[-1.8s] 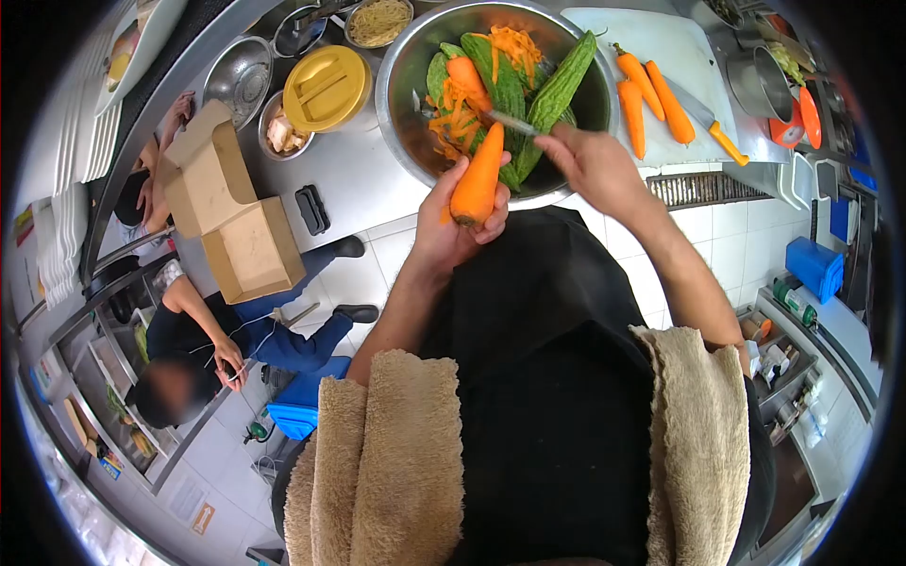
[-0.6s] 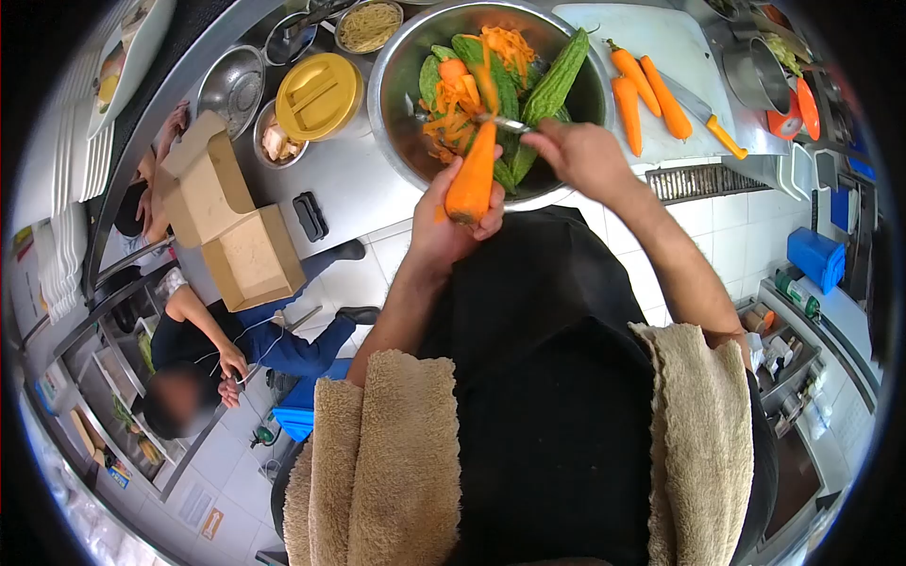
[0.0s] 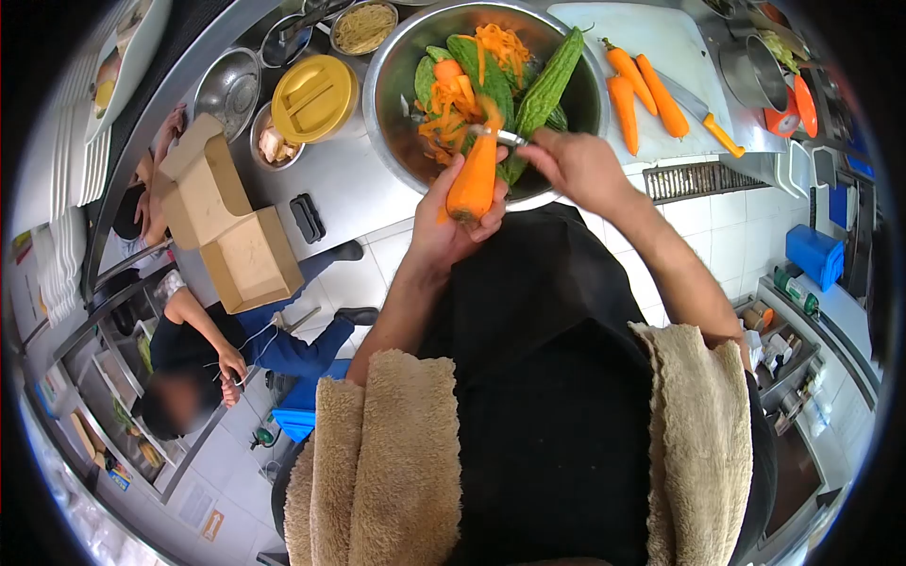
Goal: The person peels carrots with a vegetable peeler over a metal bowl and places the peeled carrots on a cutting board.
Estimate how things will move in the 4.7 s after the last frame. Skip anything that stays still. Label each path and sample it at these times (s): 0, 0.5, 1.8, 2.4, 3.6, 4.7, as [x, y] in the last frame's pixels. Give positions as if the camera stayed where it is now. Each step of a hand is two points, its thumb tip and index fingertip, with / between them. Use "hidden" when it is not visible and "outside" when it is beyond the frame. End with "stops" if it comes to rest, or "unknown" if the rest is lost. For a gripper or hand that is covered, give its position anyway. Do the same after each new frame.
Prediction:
thick tapered carrot: [474, 175] [461, 160] [470, 196] [477, 184] [472, 180] [467, 182]
metal vegetable peeler: [505, 137] [508, 131] [492, 155] [520, 131] [478, 171] [476, 164]
left hand: [448, 154]/[501, 150] [461, 164]/[467, 134] [483, 179]/[494, 167] [497, 204]/[489, 166] [501, 188]/[468, 163] [496, 193]/[464, 167]
right hand: [524, 156]/[540, 152] [530, 141]/[527, 169] [520, 171]/[536, 171] [543, 148]/[554, 154] [503, 188]/[526, 181] [505, 180]/[524, 173]

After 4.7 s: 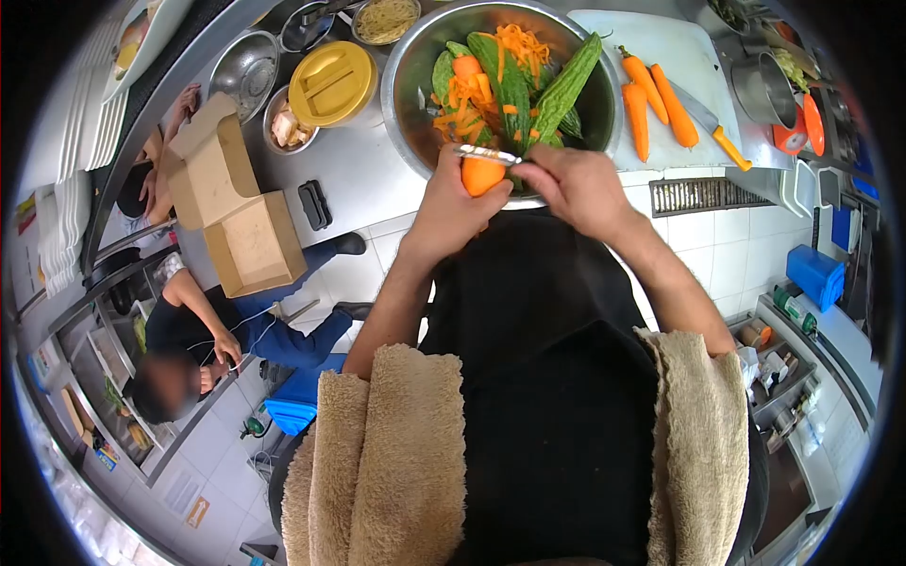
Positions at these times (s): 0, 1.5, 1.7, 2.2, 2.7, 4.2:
thick tapered carrot: [481, 174] [481, 169] [478, 167] [477, 165] [513, 174] [652, 118]
carrot with stem stub: [467, 71] [467, 71] [467, 71] [467, 71] [467, 71] [476, 88]
metal vegetable peeler: [493, 156] [488, 150] [526, 115] [525, 119] [504, 119] [690, 138]
left hand: [510, 186]/[479, 160] [504, 179]/[468, 144] [499, 175]/[469, 147] [503, 174]/[469, 139] [533, 189]/[488, 112] [494, 106]/[476, 75]
right hand: [521, 174]/[539, 168] [513, 165]/[538, 160] [542, 132]/[562, 138] [543, 135]/[558, 144] [517, 166]/[520, 152] [670, 146]/[678, 147]

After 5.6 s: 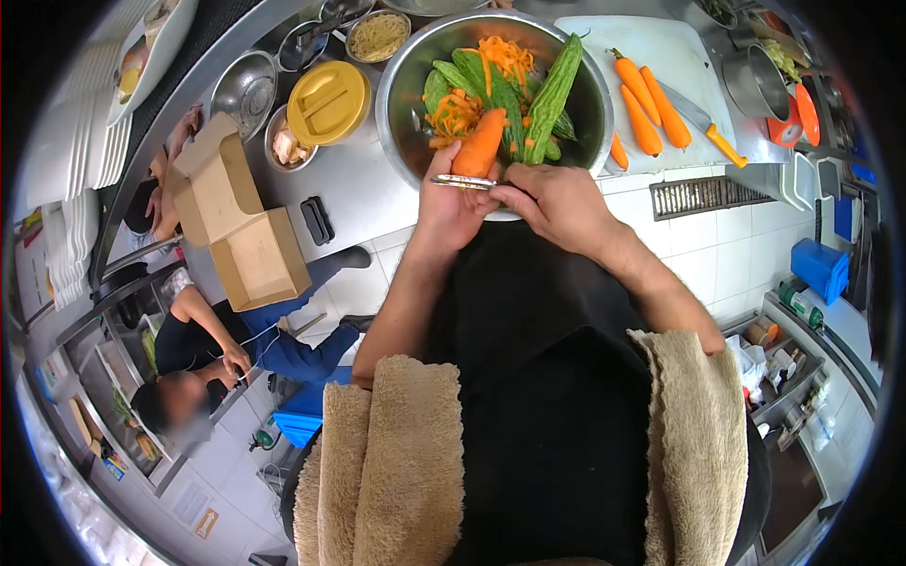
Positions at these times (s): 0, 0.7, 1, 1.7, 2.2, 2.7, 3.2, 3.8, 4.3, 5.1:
metal vegetable peeler: [470, 183] [538, 120] [483, 182] [473, 183] [510, 130] [538, 101] [494, 150] [523, 114] [473, 177] [483, 183]
left hand: [452, 144]/[494, 138] [452, 155]/[497, 161] [457, 149]/[490, 149] [449, 139]/[493, 139] [452, 145]/[498, 149] [461, 145]/[507, 156] [452, 145]/[496, 158] [454, 149]/[502, 165] [449, 144]/[497, 158] [457, 143]/[502, 149]
right hand: [498, 194]/[516, 187] [551, 133]/[563, 141] [508, 198]/[529, 195] [500, 199]/[513, 183] [531, 151]/[548, 150] [552, 121]/[569, 125] [513, 167]/[532, 160] [537, 123]/[559, 133] [500, 193]/[514, 177] [510, 199]/[529, 191]

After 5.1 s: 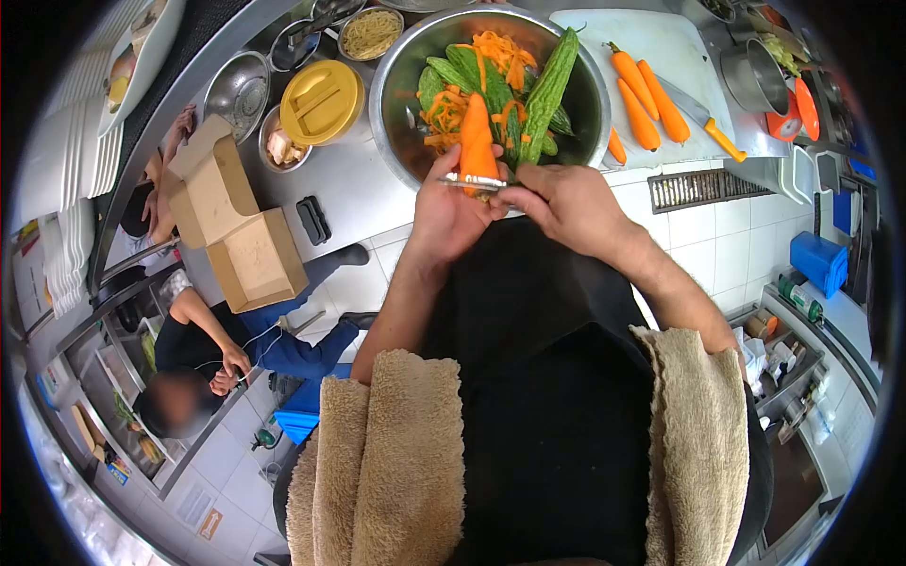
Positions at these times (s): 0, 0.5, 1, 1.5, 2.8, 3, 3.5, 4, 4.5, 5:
carrot with stem stub: [477, 144] [481, 160] [482, 146] [478, 160] [484, 167] [486, 169] [489, 166] [488, 170] [487, 156] [488, 159]
metal vegetable peeler: [478, 183] [526, 97] [478, 184] [516, 119] [501, 147] [533, 108] [484, 194] [516, 119] [482, 181] [542, 85]
left hand: [451, 142]/[497, 147] [451, 149]/[502, 169] [458, 146]/[507, 140] [460, 155]/[500, 148] [466, 157]/[512, 167] [466, 155]/[516, 169] [467, 158]/[518, 160] [458, 153]/[509, 157] [464, 151]/[509, 153] [465, 154]/[513, 163]
right hand: [505, 199]/[525, 190] [543, 112]/[563, 121] [507, 194]/[525, 179] [537, 139]/[550, 142] [522, 165]/[539, 159] [552, 126]/[569, 130] [514, 209]/[525, 191] [542, 141]/[554, 153] [512, 193]/[534, 181] [558, 103]/[576, 115]

